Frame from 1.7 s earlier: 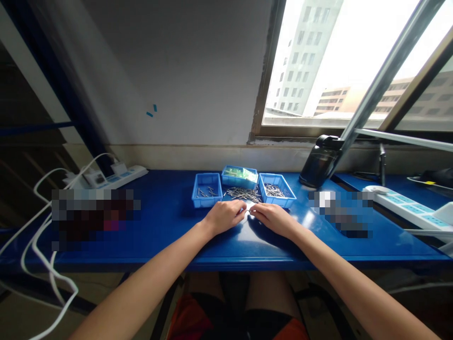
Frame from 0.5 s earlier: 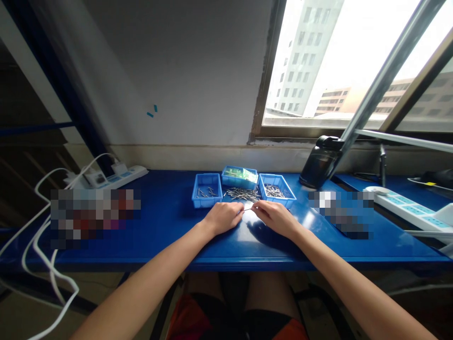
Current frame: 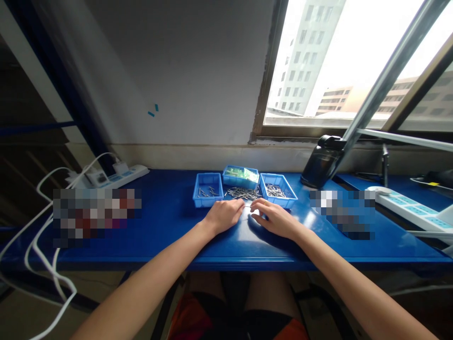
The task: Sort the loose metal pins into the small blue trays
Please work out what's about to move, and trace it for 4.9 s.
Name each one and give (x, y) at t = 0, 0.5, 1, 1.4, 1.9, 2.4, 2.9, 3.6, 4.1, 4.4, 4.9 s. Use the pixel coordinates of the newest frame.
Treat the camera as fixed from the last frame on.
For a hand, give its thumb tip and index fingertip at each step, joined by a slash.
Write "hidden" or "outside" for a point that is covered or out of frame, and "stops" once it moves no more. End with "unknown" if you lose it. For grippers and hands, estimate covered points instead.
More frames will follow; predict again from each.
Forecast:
thin metal pin: (254, 212) (269, 196) hidden hidden hidden hidden hidden hidden hidden hidden hidden
thin metal pin: hidden hidden hidden hidden (254, 203) (248, 208) stops
left hand: (243, 207)/(243, 209) (241, 211)/(237, 211) (241, 211)/(238, 212) (242, 208)/(239, 210) (225, 198)/(230, 198) (241, 210)/(240, 205) (242, 211)/(241, 210) (247, 212)/(249, 211) (243, 215)/(243, 213) (244, 211)/(243, 212) (246, 212)/(246, 211)
right hand: (255, 216)/(250, 213) (264, 197)/(259, 188) (258, 210)/(251, 207) (260, 209)/(256, 205) (260, 209)/(255, 207) (258, 209)/(253, 210) (256, 210)/(250, 211) (252, 212)/(249, 214) (251, 215)/(250, 212) (253, 211)/(251, 211) (254, 210)/(250, 213)

